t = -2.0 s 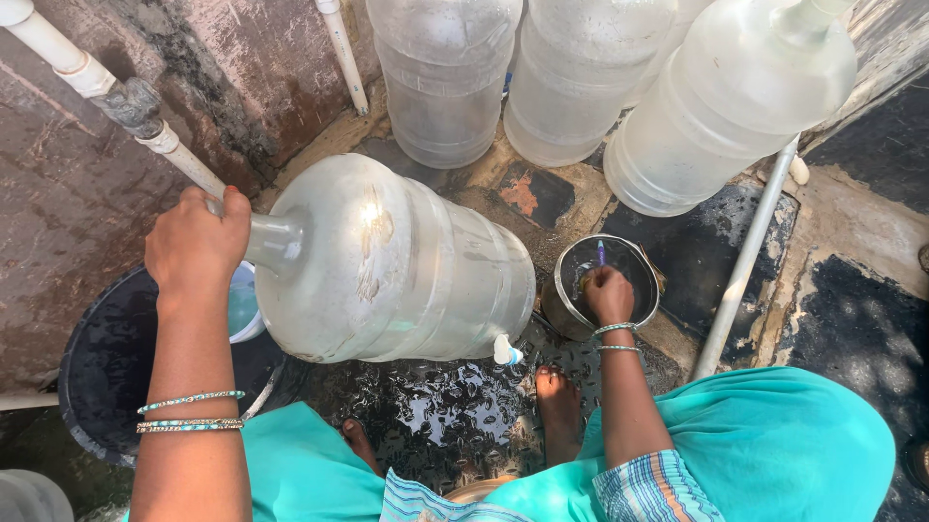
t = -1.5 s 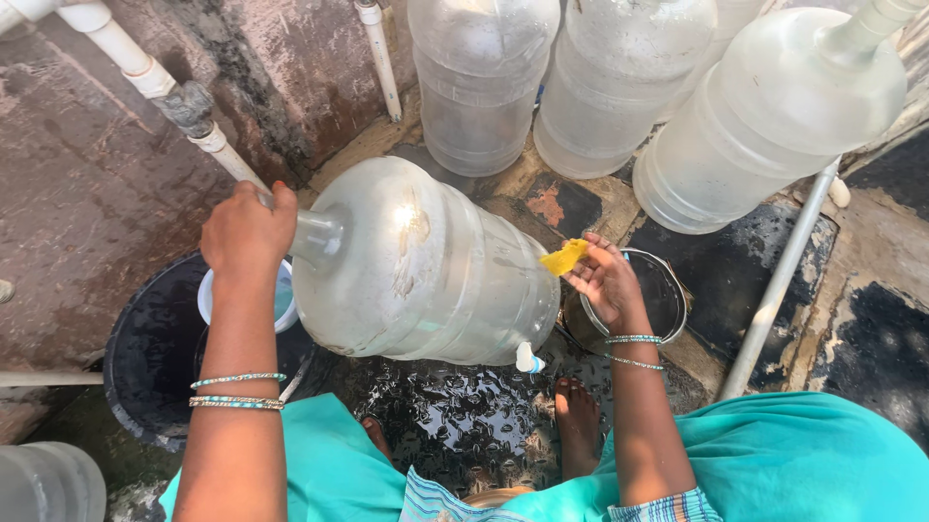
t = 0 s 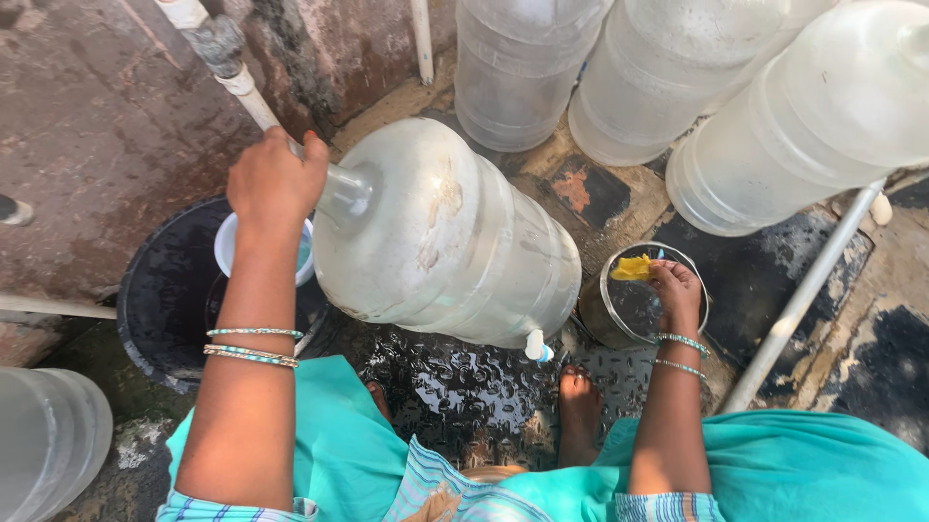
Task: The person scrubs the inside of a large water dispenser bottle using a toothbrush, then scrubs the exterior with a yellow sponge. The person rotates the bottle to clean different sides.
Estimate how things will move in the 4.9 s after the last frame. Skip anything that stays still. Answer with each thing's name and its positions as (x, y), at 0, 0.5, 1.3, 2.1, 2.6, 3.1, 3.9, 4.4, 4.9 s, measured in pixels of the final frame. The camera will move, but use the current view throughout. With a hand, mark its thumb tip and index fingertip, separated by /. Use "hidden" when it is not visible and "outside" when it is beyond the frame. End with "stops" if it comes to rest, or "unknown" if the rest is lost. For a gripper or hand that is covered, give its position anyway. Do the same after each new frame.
large clear water bottle with tap: (438, 235) (456, 230) (451, 224) (440, 229) (441, 225) (435, 214) (434, 213) (442, 216) (461, 212)
yellow sponge: (631, 268) (508, 228) (556, 243) (560, 259) (561, 267) (512, 256) (524, 251) (531, 203) (496, 126)
left hand: (311, 136)/(284, 149) (354, 134)/(317, 147) (357, 148)/(340, 144) (332, 157)/(314, 158) (330, 148)/(314, 149) (317, 141)/(293, 150) (324, 157)/(295, 155) (344, 154)/(316, 151) (400, 156)/(379, 132)
right hand: (652, 252)/(648, 249) (507, 245)/(512, 213) (539, 249)/(565, 224) (572, 234)/(566, 257) (540, 247)/(565, 254) (477, 287)/(517, 246) (517, 258)/(531, 228) (533, 225)/(533, 185) (501, 145)/(498, 121)

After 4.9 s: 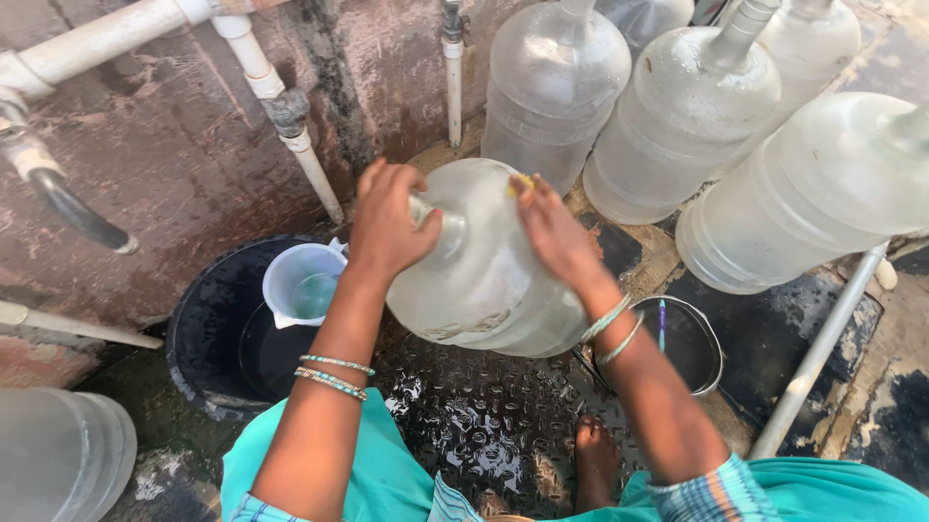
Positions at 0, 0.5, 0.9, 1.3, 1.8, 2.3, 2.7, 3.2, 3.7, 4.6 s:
large clear water bottle with tap: (486, 261) (491, 255) (477, 254) (466, 257) (461, 270) (458, 280) (451, 272) (454, 273) (464, 257) (478, 249)
yellow sponge: (520, 186) (457, 302) (496, 322) (567, 296) (572, 304) (577, 311) (551, 291) (495, 284) (515, 242) (501, 291)
left hand: (433, 209)/(416, 188) (445, 212)/(428, 197) (414, 211)/(395, 197) (390, 219)/(371, 204) (354, 233)/(342, 218) (356, 220)/(336, 222) (343, 211)/(319, 218) (343, 213)/(320, 220) (390, 230)/(353, 208) (425, 214)/(386, 194)
right hand: (524, 202)/(520, 182) (423, 387)/(443, 298) (439, 373)/(497, 300) (541, 295)/(575, 262) (614, 298)/(563, 280) (584, 297)/(574, 293) (536, 298)/(550, 265) (478, 345)/(500, 278) (492, 311)/(511, 243) (462, 347)/(490, 290)

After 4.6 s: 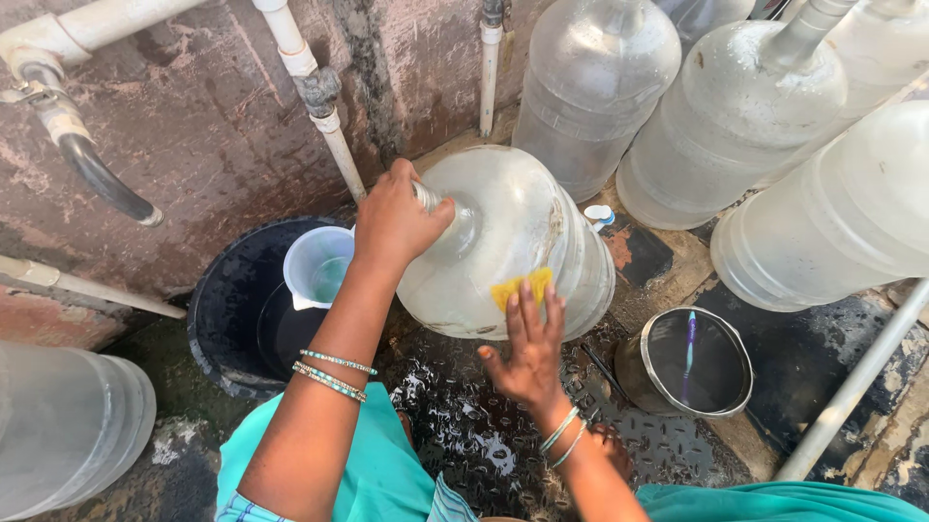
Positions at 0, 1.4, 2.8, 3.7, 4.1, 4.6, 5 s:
large clear water bottle with tap: (502, 244) (508, 242) (479, 260) (470, 274) (467, 273) (469, 272) (482, 264)
yellow sponge: (523, 289) (536, 292) (523, 284) (505, 282) (497, 281) (595, 302) (529, 220)
left hand: (450, 203)/(413, 181) (475, 204)/(452, 184) (381, 232)/(379, 221) (369, 212)/(359, 209) (360, 212)/(350, 210) (367, 209)/(355, 204) (402, 214)/(377, 186)
right hand: (478, 343)/(511, 286) (490, 347)/(521, 293) (498, 360)/(519, 286) (647, 305)/(594, 295) (487, 346)/(498, 280) (579, 293)/(597, 278) (525, 256)/(526, 210)

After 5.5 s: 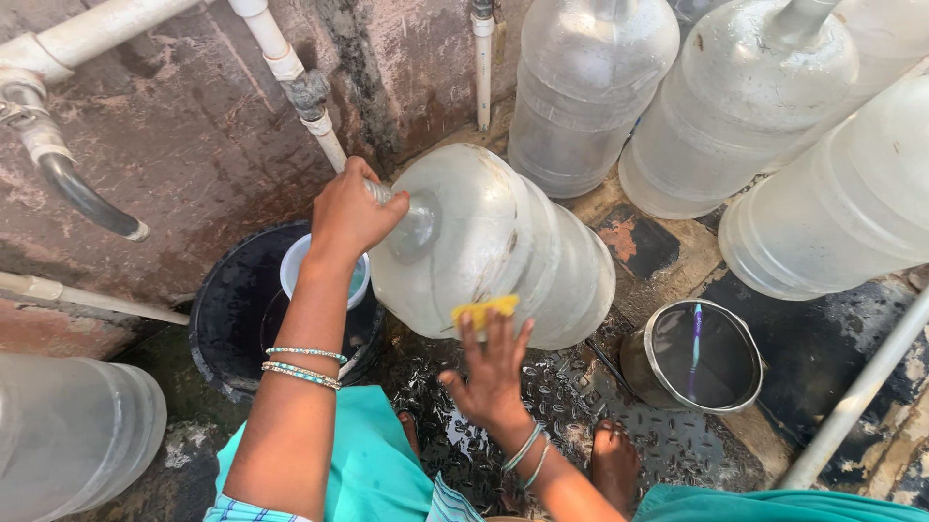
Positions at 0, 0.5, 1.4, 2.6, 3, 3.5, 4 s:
large clear water bottle with tap: (488, 249) (498, 244) (497, 238) (471, 251) (468, 259) stops
yellow sponge: (485, 310) (499, 313) (499, 285) (550, 260) (604, 265) (563, 271) (502, 279)
left hand: (404, 198)/(369, 181) (432, 188)/(416, 157) (442, 206)/(418, 182) (367, 229)/(352, 205) (354, 235)/(346, 216) (364, 219)/(348, 211) (365, 216)/(350, 205)
right hand: (436, 370)/(466, 309) (449, 370)/(467, 313) (471, 351)/(482, 294) (535, 317)/(544, 263) (628, 261)/(599, 251) (649, 306)/(588, 297) (490, 330)/(506, 272)

